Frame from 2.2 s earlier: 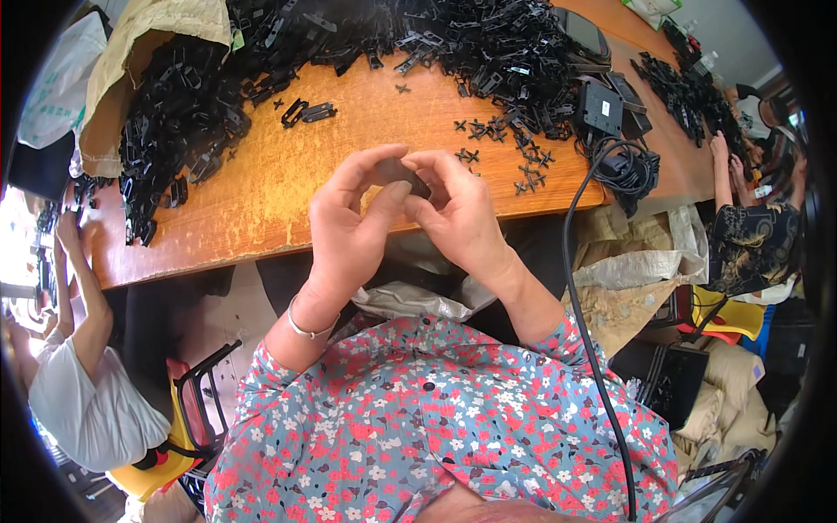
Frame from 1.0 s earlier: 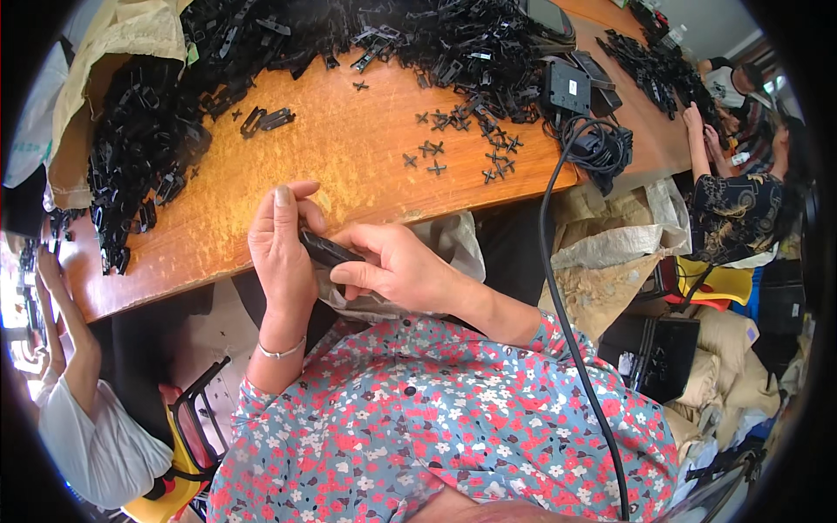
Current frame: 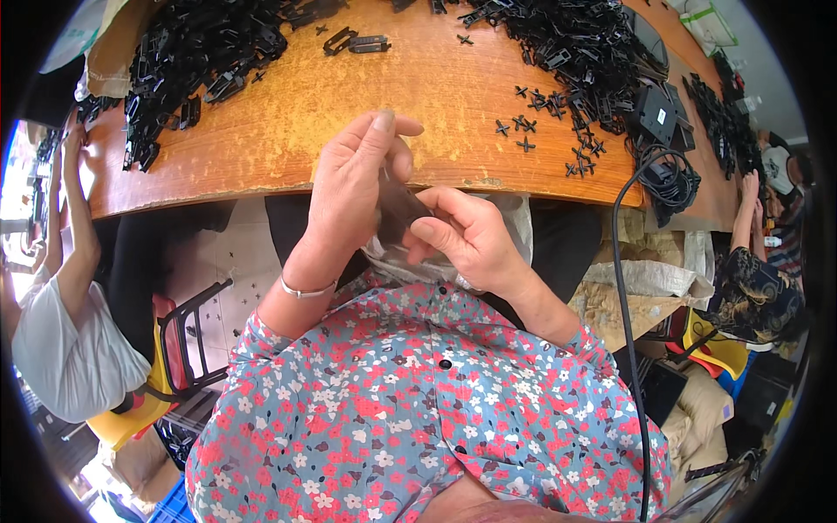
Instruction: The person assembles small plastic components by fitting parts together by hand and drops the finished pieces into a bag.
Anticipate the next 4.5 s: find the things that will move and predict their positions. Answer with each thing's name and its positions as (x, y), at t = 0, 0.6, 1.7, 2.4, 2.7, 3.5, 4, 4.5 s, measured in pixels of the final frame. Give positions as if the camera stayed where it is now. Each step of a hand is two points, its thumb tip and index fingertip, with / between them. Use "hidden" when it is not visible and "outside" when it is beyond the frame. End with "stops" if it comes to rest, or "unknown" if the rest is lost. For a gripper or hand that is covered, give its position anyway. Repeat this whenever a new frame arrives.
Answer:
black plastic clip assembly: (402, 209) (451, 231) hidden hidden hidden hidden hidden hidden
black slotted plastic clip frame: (369, 44) (369, 44) (394, 51) (420, 52) (455, 80) (469, 136) (466, 151) (488, 140)
small black clip insert: hidden hidden hidden (532, 75) (492, 99) (482, 140) (470, 155) (493, 140)
left hand: (380, 115)/(414, 131) (351, 72)/(351, 47) (388, 63)/(390, 46) (409, 55)/(417, 50) (435, 64)/(456, 72) (461, 105)/(482, 123) (463, 113)/(480, 137) (471, 130)/(485, 137)
right hand: (411, 227)/(408, 219) (460, 252)/(458, 235) (555, 94)/(555, 84) (541, 83)/(540, 67) (499, 102)/(502, 90) (506, 143)/(502, 129) (501, 163)/(493, 146) (501, 135)/(497, 121)

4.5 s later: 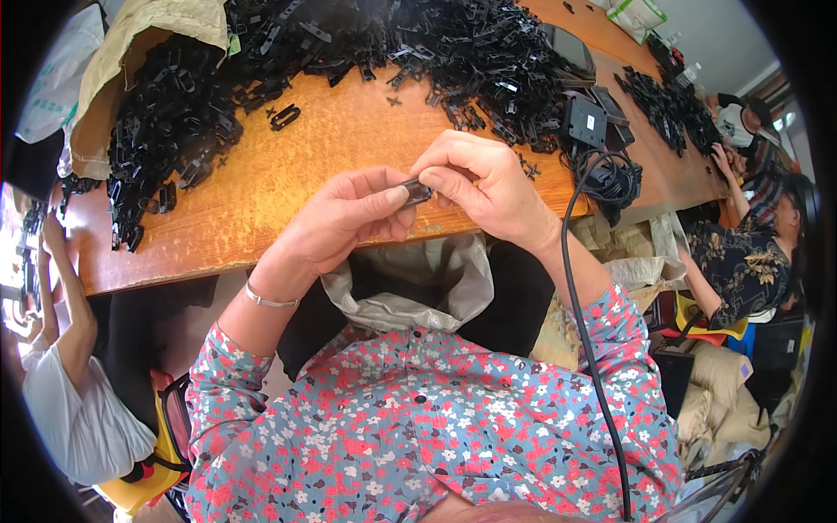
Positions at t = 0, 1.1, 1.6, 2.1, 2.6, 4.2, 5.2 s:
black slotted plastic clip frame: (413, 194) (432, 181) (427, 182) (392, 184) (398, 190) (373, 255) (355, 246)
long black plastic clip lever: hidden (409, 72) (393, 78) (379, 179) (387, 182) (366, 257) (351, 245)
left hand: (399, 188)/(415, 190) (407, 78)/(408, 66) (393, 82)/(387, 72) (378, 184)/(382, 152) (392, 207)/(387, 158) (353, 180)/(396, 196) (333, 168)/(379, 186)
right hand: (424, 186)/(420, 174) (433, 182)/(419, 179) (425, 186)/(413, 178) (390, 204)/(386, 188) (397, 204)/(401, 185) (365, 268)/(352, 245) (358, 252)/(368, 274)

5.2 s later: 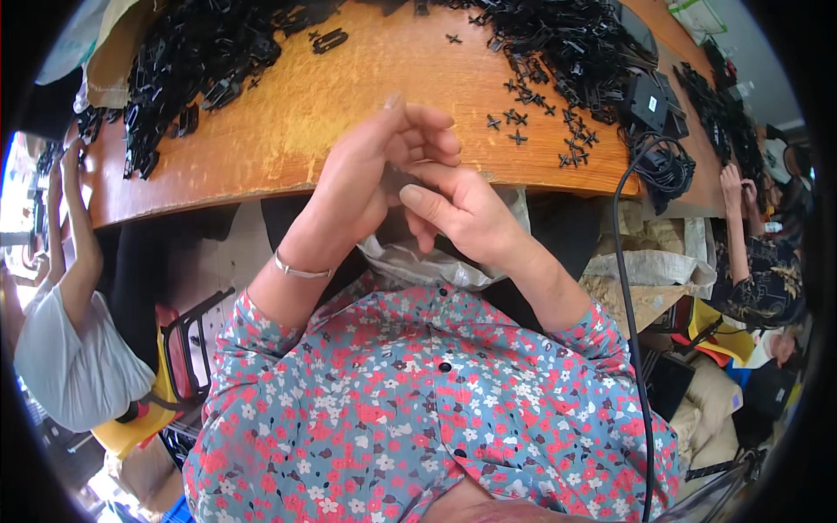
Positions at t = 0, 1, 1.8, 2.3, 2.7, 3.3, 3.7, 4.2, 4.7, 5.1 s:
black slotted plastic clip frame: (400, 186) (408, 199) (388, 198) (383, 218) (426, 250) (410, 232) (403, 240) (400, 236) (400, 238) (407, 234)
long black plastic clip lever: (395, 184) (401, 198) (381, 195) (378, 217) (388, 222) (403, 230) (397, 238) (394, 235) (394, 237) (401, 235)
left hand: (385, 95)/(435, 122) (388, 130)/(429, 149) (343, 134)/(407, 150) (359, 140)/(423, 169) (417, 188)/(464, 206) (373, 148)/(411, 160) (375, 155)/(415, 168) (364, 159)/(408, 176) (364, 162)/(405, 179) (358, 163)/(398, 177)
right hand: (402, 192)/(410, 219) (403, 208)/(394, 207) (397, 202)/(386, 216) (391, 217)/(394, 237) (397, 266)/(385, 253) (414, 247)/(389, 232) (409, 253)/(398, 253) (424, 228)/(405, 250) (428, 219)/(406, 253) (431, 230)/(425, 244)

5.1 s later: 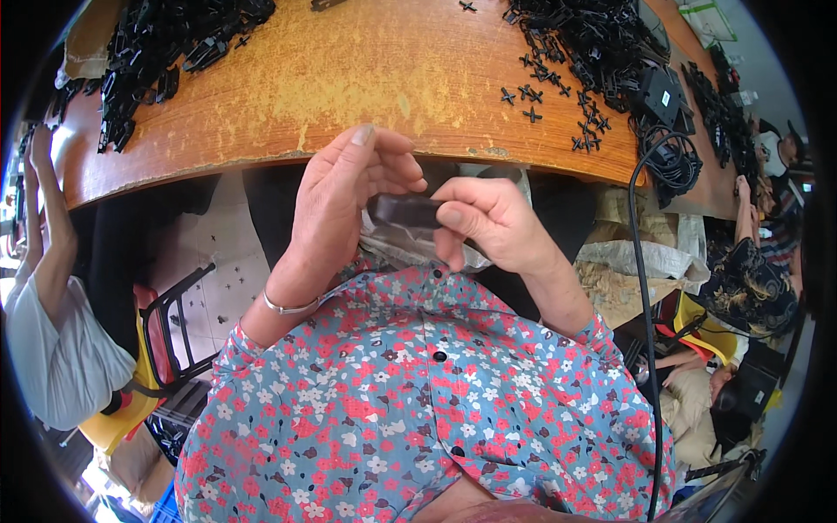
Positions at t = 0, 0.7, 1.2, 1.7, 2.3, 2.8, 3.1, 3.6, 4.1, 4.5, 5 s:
black slotted plastic clip frame: (328, 3) (328, 3) (328, 3) outside (406, 35) (407, 44) (410, 48) (420, 57) (420, 56) (394, 88) (389, 95)
small black clip insert: hidden hidden hidden (534, 21) (458, 29) (419, 43) (419, 46) (424, 55) hidden hidden hidden
left hand: (358, 129)/(402, 147) (332, 139)/(370, 146) (344, 117)/(355, 110) (327, 12)/outside (384, 44)/(402, 4) (393, 54)/outside (391, 55)/outside (410, 42)/(401, 50) (394, 20)/(395, 16) outside outside
right hand: (438, 209)/(429, 224) (473, 213)/(472, 194) (510, 183)/(502, 166) (550, 24)/(541, 17) (466, 26)/(474, 25) (431, 35)/(422, 31) (421, 43)/(425, 32) (424, 47)/(431, 35) (442, 32)/(415, 59) (414, 74)/(387, 90) (407, 86)/(384, 94)

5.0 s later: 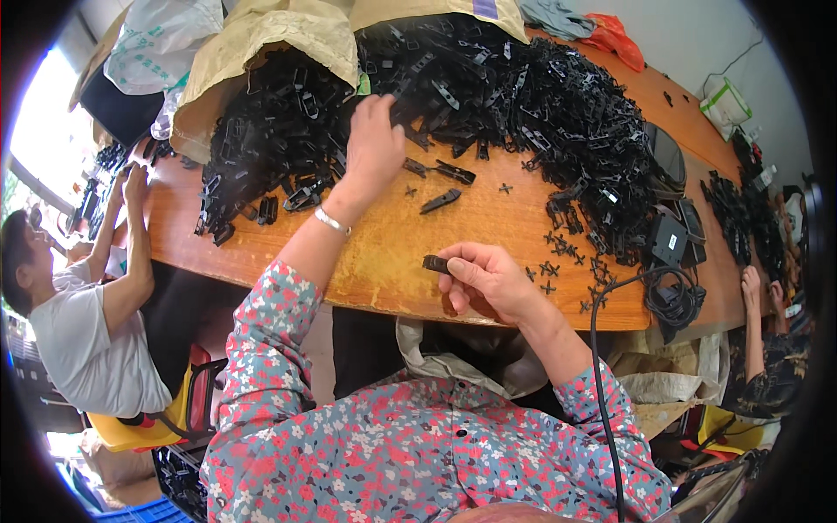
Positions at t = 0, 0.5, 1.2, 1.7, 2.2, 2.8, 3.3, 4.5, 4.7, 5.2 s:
black slotted plastic clip frame: (439, 264) (435, 268) (434, 267) (431, 270) (429, 271) (433, 264) (441, 253) (485, 238) (487, 252) (460, 292)
heap of black plastic clip levers: (425, 85) (430, 86) (423, 104) (412, 115) (416, 106) (437, 125) (439, 139) (447, 190) stops
long black plastic clip lever: hidden hidden hidden hidden hidden hidden hidden (456, 269) (437, 255) (448, 280)
left hand: (396, 128)/(387, 97) (375, 82)/(344, 59) (421, 121)/(405, 99) (361, 64)/(345, 58) (363, 62)/(339, 56) (418, 87)/(396, 70) (400, 123)/(397, 105) (434, 267)/(461, 257) (437, 260)/(438, 234) (441, 284)/(441, 251)
right hand: (451, 263)/(436, 264) (448, 269)/(431, 269) (444, 268)/(428, 267) (442, 273)/(426, 271) (440, 275)/(424, 272) (443, 266)/(428, 261) (455, 247)/(440, 246) (498, 226)/(479, 237) (505, 245)/(482, 253) (458, 300)/(457, 282)

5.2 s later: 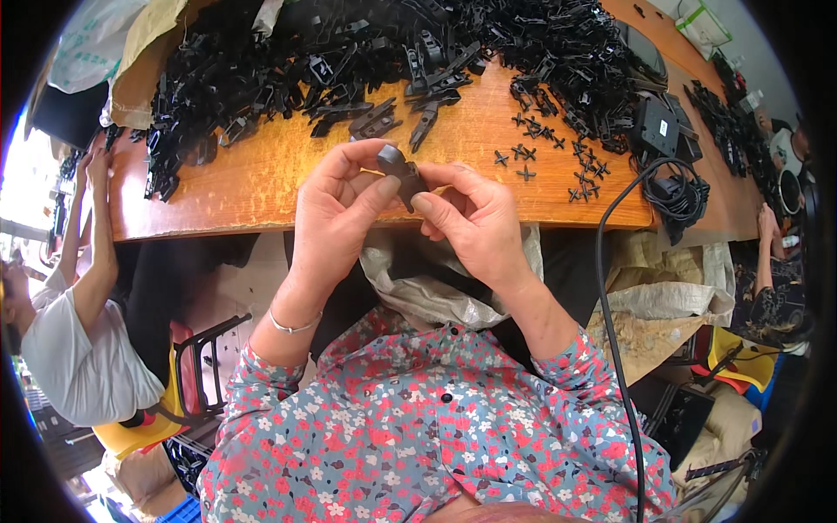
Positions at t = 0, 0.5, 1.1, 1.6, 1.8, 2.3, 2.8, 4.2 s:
black slotted plastic clip frame: (415, 183) (413, 197) (411, 245) (375, 260) (391, 264) hidden hidden hidden
long black plastic clip lever: (400, 175) (406, 193) (405, 243) (369, 255) (385, 261) hidden hidden hidden
small black clip insert: hidden hidden hidden hidden hidden hidden (512, 91) (425, 174)
left hand: (391, 180)/(387, 143) (408, 208)/(406, 172) (398, 167)/(460, 187) (327, 170)/(362, 170) (355, 182)/(381, 184) (384, 149)/(386, 136) (370, 134)/(369, 117) (277, 158)/(272, 134)
right hand: (417, 199)/(414, 179) (407, 213)/(424, 173) (395, 255)/(391, 244) (373, 284)/(368, 267) (395, 277)/(394, 267) (448, 269)/(455, 248) (520, 93)/(529, 94) (443, 187)/(449, 180)

